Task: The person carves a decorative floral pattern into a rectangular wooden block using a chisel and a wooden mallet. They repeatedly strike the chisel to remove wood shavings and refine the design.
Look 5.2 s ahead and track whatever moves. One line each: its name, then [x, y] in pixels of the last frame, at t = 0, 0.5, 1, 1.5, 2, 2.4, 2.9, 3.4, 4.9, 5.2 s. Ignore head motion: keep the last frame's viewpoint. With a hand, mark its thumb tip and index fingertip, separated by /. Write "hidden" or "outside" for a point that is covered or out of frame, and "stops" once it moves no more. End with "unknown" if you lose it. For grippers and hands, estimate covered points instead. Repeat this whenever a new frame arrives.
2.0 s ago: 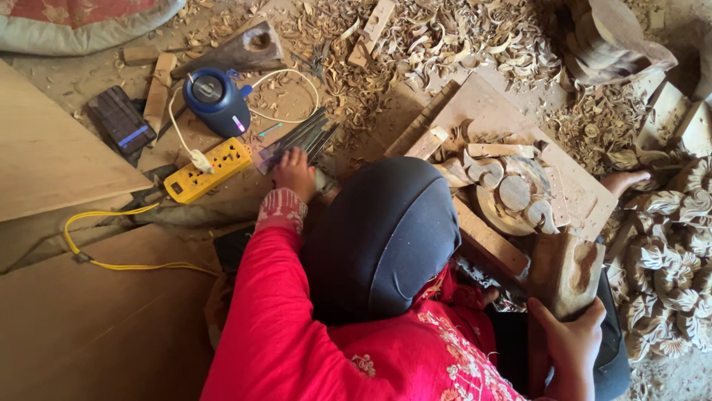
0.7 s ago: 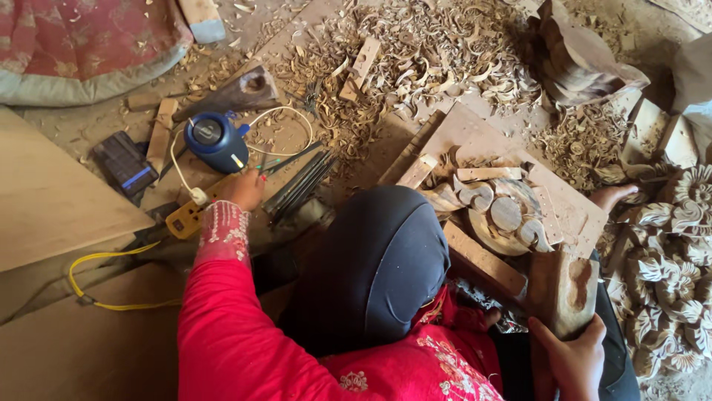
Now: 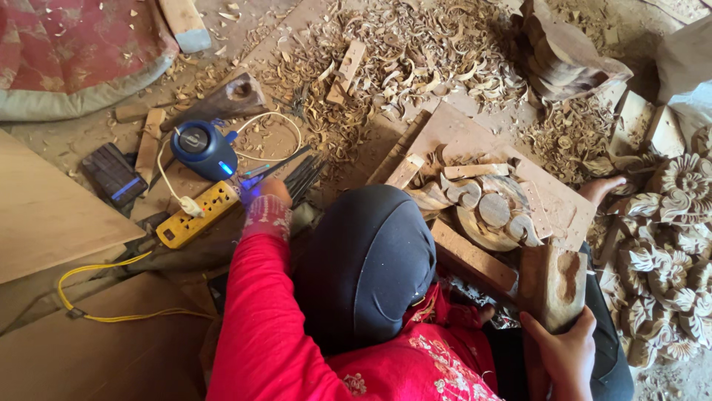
wooden mallet: [553, 288] [554, 285] [557, 286] [558, 285] [558, 286] [554, 287] [557, 308] [541, 307] [534, 304] [536, 303]
long steel gouge: hidden hidden hidden hidden hidden hidden [317, 70] [432, 166] [478, 153] [478, 149]
thin dark chisel: hidden hidden hidden hidden hidden hidden [312, 73] [435, 184] [499, 165] [544, 171]
small narrow carving chisel: hidden hidden hidden hidden hidden hidden [287, 94] [402, 171] [444, 166] [479, 178]
left hand: [280, 194]/[279, 192] [232, 164]/[223, 166] [282, 197]/[269, 195] [278, 204]/[271, 204] [281, 196]/[269, 194] [287, 198]/[285, 199] [315, 127]/[310, 126] [402, 187]/[394, 186] [448, 170]/[447, 162] [484, 194]/[483, 191]
right hand: [525, 315]/[582, 307] [525, 316]/[581, 307] [528, 316]/[584, 308] [529, 316]/[586, 308] [528, 317]/[587, 308] [524, 317]/[583, 307] [524, 331]/[582, 326] [519, 344]/[573, 325] [512, 334]/[566, 322] [514, 333]/[570, 321]

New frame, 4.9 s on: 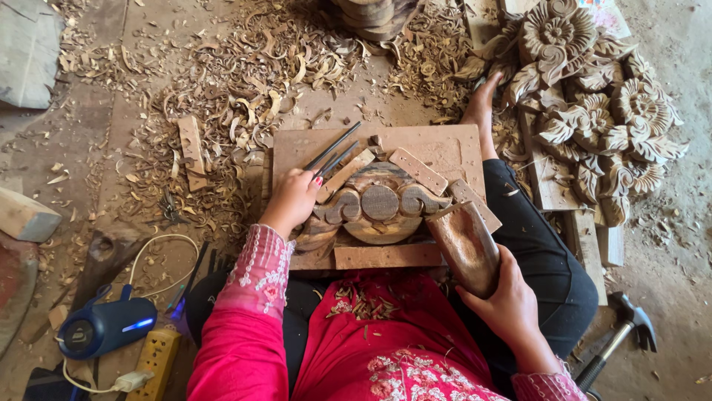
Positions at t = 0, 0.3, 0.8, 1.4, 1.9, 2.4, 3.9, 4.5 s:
wooden mallet: [464, 247] [464, 246] [465, 244] [463, 243] [464, 243] [463, 241] [459, 230] [459, 228]
thin dark chisel: [336, 160] [328, 175] stops
small narrow carving chisel: [314, 178] [324, 188] [353, 172] [374, 168] [376, 169] [383, 174] [372, 173] [370, 177]
left hand: [318, 181]/[315, 171] [338, 199]/[339, 193] [374, 183]/[370, 182] [383, 179]/[379, 176] [385, 183]/[379, 181] [388, 189]/[383, 181] [382, 181]/[376, 177] [381, 185]/[375, 181]
right hand: [460, 289]/[500, 244] [460, 287]/[502, 242] [460, 285]/[500, 241] [460, 285]/[499, 238] [460, 288]/[499, 239] [463, 284]/[499, 235] [459, 279]/[494, 220] [460, 277]/[494, 219]

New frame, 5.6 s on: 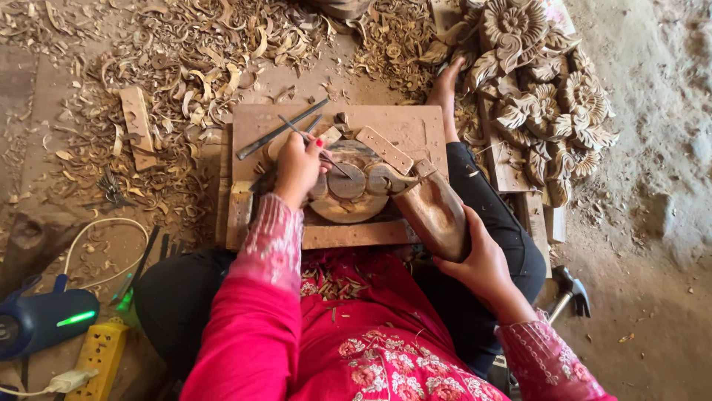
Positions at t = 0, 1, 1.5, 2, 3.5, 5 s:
wooden mallet: [432, 215] [433, 212] [401, 120] [461, 152] [456, 164] [552, 110]
small narrow carving chisel: [314, 146] [331, 147] [334, 150] [336, 153] [347, 151] [366, 156]
left hand: [324, 135]/[323, 139] [347, 152]/[338, 152] [357, 160]/[352, 154] [341, 152]/[336, 150] [344, 163]/[348, 161] [353, 169]/[359, 163]
right hand: [437, 261]/[464, 204] [437, 256]/[465, 200] [435, 164]/[450, 99] [455, 207]/[504, 141] [448, 217]/[495, 159] [463, 171]/[561, 125]

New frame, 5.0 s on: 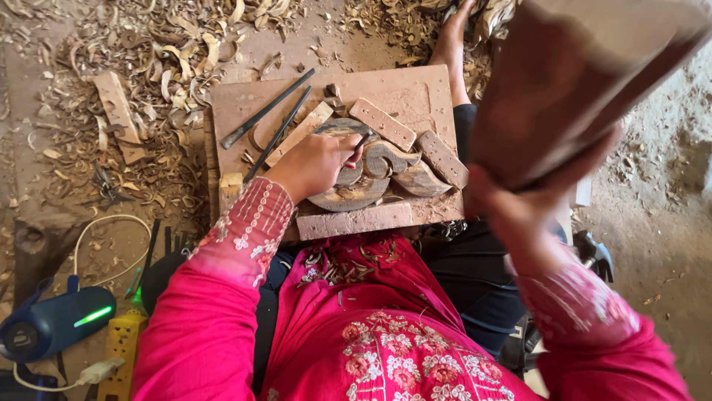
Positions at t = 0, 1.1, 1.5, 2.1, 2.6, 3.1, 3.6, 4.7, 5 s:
wooden mallet: [578, 89] [435, 194] [441, 185] [419, 124] [428, 200] [428, 206] [431, 202] stops
small narrow carving chisel: [360, 144] [308, 167] [342, 157] [351, 131] [359, 108] hidden hidden hidden hidden
left hand: [347, 159]/[353, 152] [325, 164]/[320, 163] [345, 156]/[342, 152] [343, 165]/[345, 157] [354, 120]/[358, 111] [361, 212]/[360, 182] [351, 196]/[346, 195] [183, 253]/[182, 249] [164, 235]/[164, 234]
right hand: [469, 164]/[589, 110] [443, 244]/[471, 180] [449, 240]/[485, 172] [435, 189]/[487, 137] [431, 252]/[459, 183] [437, 252]/[461, 186] [435, 252]/[461, 186] [433, 249]/[468, 184] [432, 249]/[467, 184]

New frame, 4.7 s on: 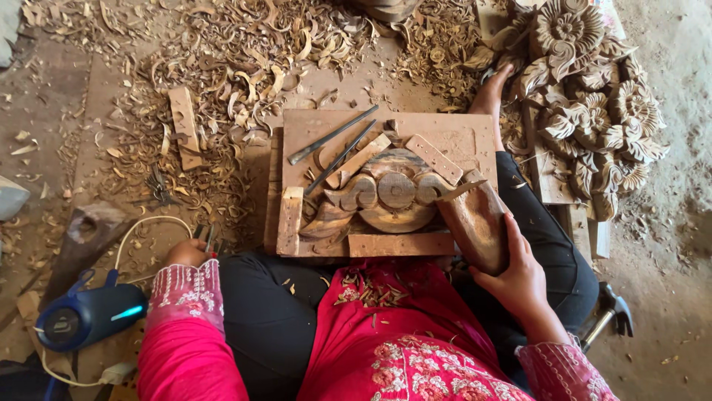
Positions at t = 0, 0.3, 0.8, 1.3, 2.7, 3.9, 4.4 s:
wooden mallet: [475, 226] [474, 224] [475, 227] [476, 225] [489, 220] [475, 237] [480, 236]
left hand: [211, 255]/[209, 251] [201, 234]/[199, 233] [261, 166]/[263, 160] [256, 165]/[258, 154] [180, 301]/[185, 298] [285, 205]/[282, 201] [350, 190]/[348, 186]
right hand: [473, 271]/[511, 213] [472, 270]/[511, 212] [473, 271]/[512, 213] [473, 269]/[513, 210] [478, 266]/[524, 208] [474, 283]/[513, 226] [473, 286]/[509, 224]

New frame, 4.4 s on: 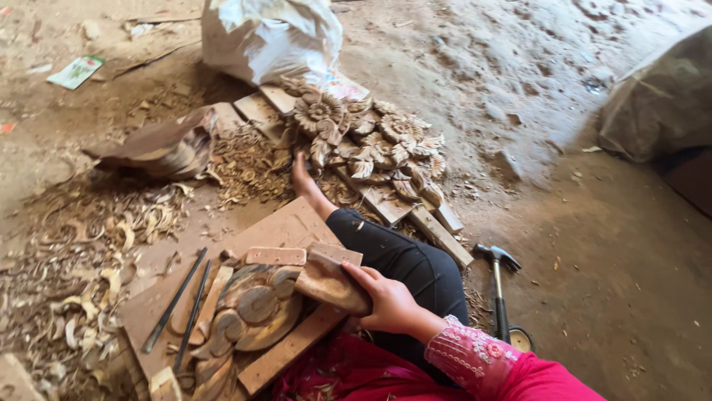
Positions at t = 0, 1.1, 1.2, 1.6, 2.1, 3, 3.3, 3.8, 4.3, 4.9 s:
wooden mallet: [333, 284] [324, 287] [337, 279] [332, 280] [337, 271] outside outside [111, 387] [112, 318] [331, 267]
wide flared steel chisel: hidden hidden hidden [180, 355] [190, 349] [204, 346] [206, 344] [217, 341] [222, 339] [190, 282]
left hand: [239, 313]/[235, 310] [177, 299]/[168, 295] [134, 345]/[127, 338] [208, 329]/[205, 327] [215, 327]/[210, 329] [229, 322]/[222, 325] [230, 320]/[226, 324] [232, 319]/[228, 321] [238, 322]/[238, 322] [217, 279]/[212, 282]
right hand: [356, 326]/[345, 260] [355, 327]/[340, 262] [359, 316]/[349, 253] [352, 320]/[354, 261] [358, 309]/[358, 251] [78, 367]/outside [56, 367]/outside [129, 350]/[81, 364] [182, 332]/[122, 280] [355, 303]/[346, 241]

